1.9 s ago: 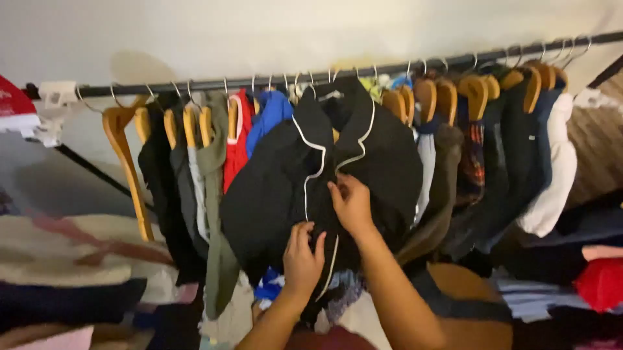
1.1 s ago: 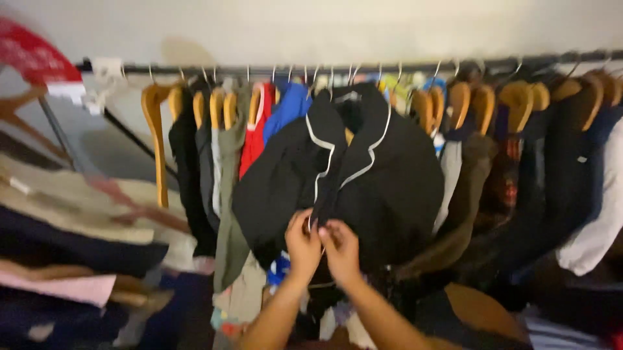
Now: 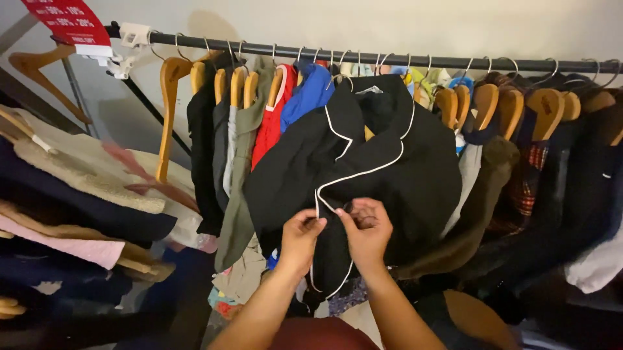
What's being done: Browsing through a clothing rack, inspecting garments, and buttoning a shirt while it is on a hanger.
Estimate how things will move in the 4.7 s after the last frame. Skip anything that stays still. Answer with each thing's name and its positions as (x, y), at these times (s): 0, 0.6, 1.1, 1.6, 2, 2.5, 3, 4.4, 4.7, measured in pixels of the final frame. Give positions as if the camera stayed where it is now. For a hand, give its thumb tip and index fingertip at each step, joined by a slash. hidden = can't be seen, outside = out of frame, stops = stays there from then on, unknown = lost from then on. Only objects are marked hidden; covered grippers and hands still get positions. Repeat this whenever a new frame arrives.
black white-piped jacket on hanger: (352, 180) (349, 184) (351, 186) (349, 190) (349, 189) (349, 187) (345, 186) (302, 223) (235, 236)
left hand: (327, 220)/(323, 211) (311, 210)/(314, 210) (309, 211)/(316, 208) (322, 227)/(323, 213) (328, 222)/(328, 214) (333, 217)/(331, 218) (330, 215)/(323, 200) (253, 198)/(258, 169) (213, 205)/(214, 181)
right hand: (338, 210)/(355, 202) (343, 216)/(335, 212) (324, 215)/(323, 213) (325, 224)/(325, 223) (333, 220)/(330, 219) (337, 210)/(336, 209) (333, 210)/(333, 199) (303, 176)/(312, 154) (248, 208)/(256, 147)

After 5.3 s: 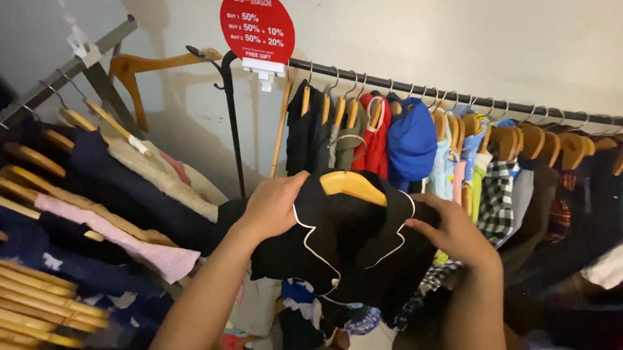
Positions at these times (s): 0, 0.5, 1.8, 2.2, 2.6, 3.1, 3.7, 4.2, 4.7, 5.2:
black white-piped jacket on hanger: (343, 245) (322, 251) (317, 262) (317, 257) (315, 260) (300, 228) (267, 194) (286, 217) (286, 217) hidden
wooden hanger: (286, 102) (286, 102) (286, 102) (290, 97) (284, 101) (276, 100) (274, 103) (290, 119) (381, 157) (451, 323)
left hand: (313, 199)/(307, 193) (273, 213)/(270, 192) (279, 161)/(269, 152) (292, 154)/(288, 154) (283, 151)/(283, 154) (257, 147)/(266, 157) (261, 150)/(268, 160) (280, 171)/(288, 181) (349, 225)/(351, 220) (434, 304)/(437, 306)
right hand: (404, 222)/(404, 196) (362, 225)/(368, 211) (346, 248)/(345, 240) (345, 243)/(343, 231) (344, 245)/(339, 230) (295, 181)/(296, 176) (273, 114)/(290, 112) (293, 142)/(293, 131) (382, 192)/(372, 189) (448, 334)/(446, 339)

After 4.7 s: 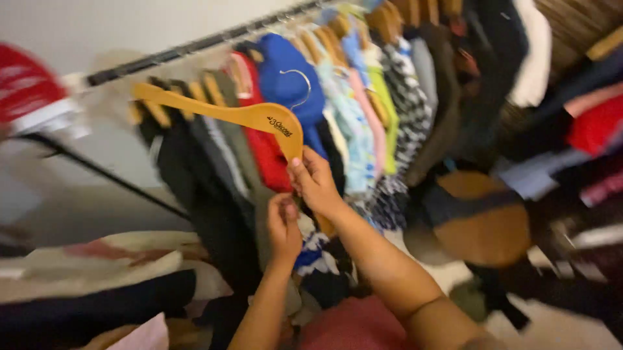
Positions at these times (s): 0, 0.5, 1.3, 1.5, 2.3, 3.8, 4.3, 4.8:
wooden hanger: (275, 122) (431, 216) (490, 237) (494, 235) (478, 258) stops
light blue printed shirt: hidden hidden (391, 211) (391, 211) (381, 209) (524, 156) (464, 186) (455, 199)
multicolored patterned garment: hidden hidden (398, 231) (398, 231) (398, 231) (522, 191) (495, 205) (509, 199)
dark gray garment: hidden hidden hidden hidden hidden (495, 225) (463, 236) (476, 211)
left hand: (288, 206)/(290, 197) (405, 215)/(409, 214) (428, 254)/(427, 250) (396, 273)/(393, 271) (378, 243)/(375, 218) (478, 215)/(491, 196) (454, 216)/(452, 212) (461, 198)/(459, 196)
right hand: (296, 159)/(286, 161) (429, 230)/(431, 233) (483, 250)/(490, 253) (486, 252)/(503, 255) (379, 242)/(377, 254) (511, 194)/(506, 200) (491, 234)/(494, 228) (465, 225)/(489, 214)

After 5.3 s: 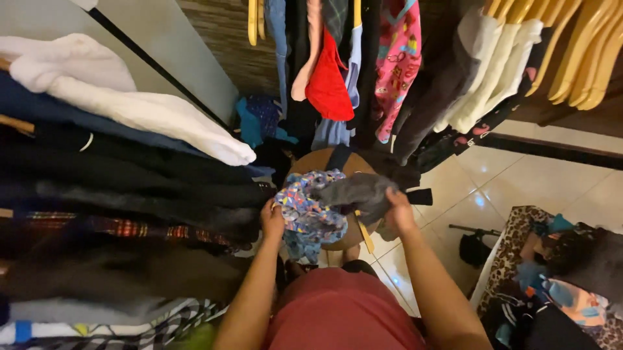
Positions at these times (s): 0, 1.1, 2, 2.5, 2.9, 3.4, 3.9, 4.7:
light blue printed shirt: (307, 243) (307, 243) (307, 243) (307, 212) (308, 205) (288, 188) (321, 167) (385, 202)
multicolored patterned garment: (311, 204) (298, 215) (346, 199) (354, 200) stops
dark gray garment: (358, 192) (345, 210) hidden hidden hidden hidden hidden hidden
left hand: (278, 205)/(278, 199) (280, 168)/(284, 153) (301, 192)/(296, 165) (307, 219)/(294, 214) (293, 204)/(293, 198) (244, 213)/(252, 190) (277, 167)/(272, 149) (321, 94)/(319, 75)
right hand: (381, 182)/(384, 183) (330, 225)/(333, 175) (366, 170)/(362, 152) (377, 222)/(370, 214) (345, 213)/(342, 199) (360, 182)/(319, 157) (363, 146)/(359, 100) (379, 104)/(356, 65)

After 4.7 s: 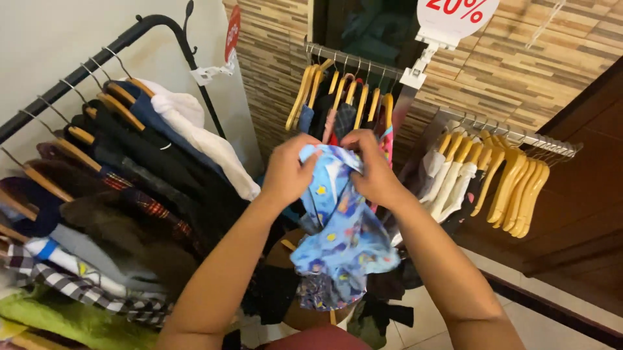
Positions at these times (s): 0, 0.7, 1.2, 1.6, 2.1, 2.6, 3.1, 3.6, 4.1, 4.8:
light blue printed shirt: (339, 219) (306, 147) (332, 186) (329, 201) (288, 248) (307, 241) (276, 282) (290, 315) (293, 315) (258, 327)
left hand: (320, 155)/(321, 144) (217, 100)/(222, 102) (330, 202)/(306, 192) (320, 197)/(311, 199) (310, 201)/(311, 208) (308, 213)/(308, 218) (303, 234)/(300, 235) (292, 267)/(290, 256) (292, 264)/(295, 263) (286, 262)/(286, 267)
right hand: (355, 172)/(342, 143) (403, 137)/(399, 129) (365, 108)/(364, 96) (340, 128)/(361, 106) (319, 210)/(312, 213) (311, 221)/(314, 212) (304, 232)/(307, 231) (320, 255)/(322, 257) (342, 261)/(350, 261) (297, 273)/(292, 272)

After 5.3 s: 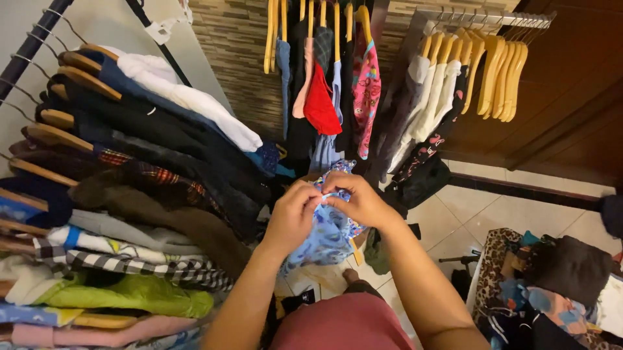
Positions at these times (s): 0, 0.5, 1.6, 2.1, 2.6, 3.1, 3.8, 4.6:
wooden hanger: (356, 253) (356, 253) (356, 253) (356, 253) (356, 253) (356, 239) (326, 236) (299, 133)
light blue printed shirt: (324, 233) (338, 246) (354, 196) (315, 206) (293, 210) (294, 212) (280, 196) (303, 194)
left hand: (320, 196)/(320, 200) (338, 231)/(350, 206) (290, 192)/(299, 184) (289, 198)/(291, 183) (263, 189)/(265, 182) (274, 203)/(274, 196) (255, 173)/(259, 168) (295, 164)/(300, 155)
right hand: (320, 201)/(323, 197) (364, 224)/(354, 224) (407, 152)/(383, 130) (342, 170)/(345, 163) (352, 226)/(361, 222) (356, 242)/(354, 248) (379, 260)/(374, 269) (325, 171)/(325, 164)

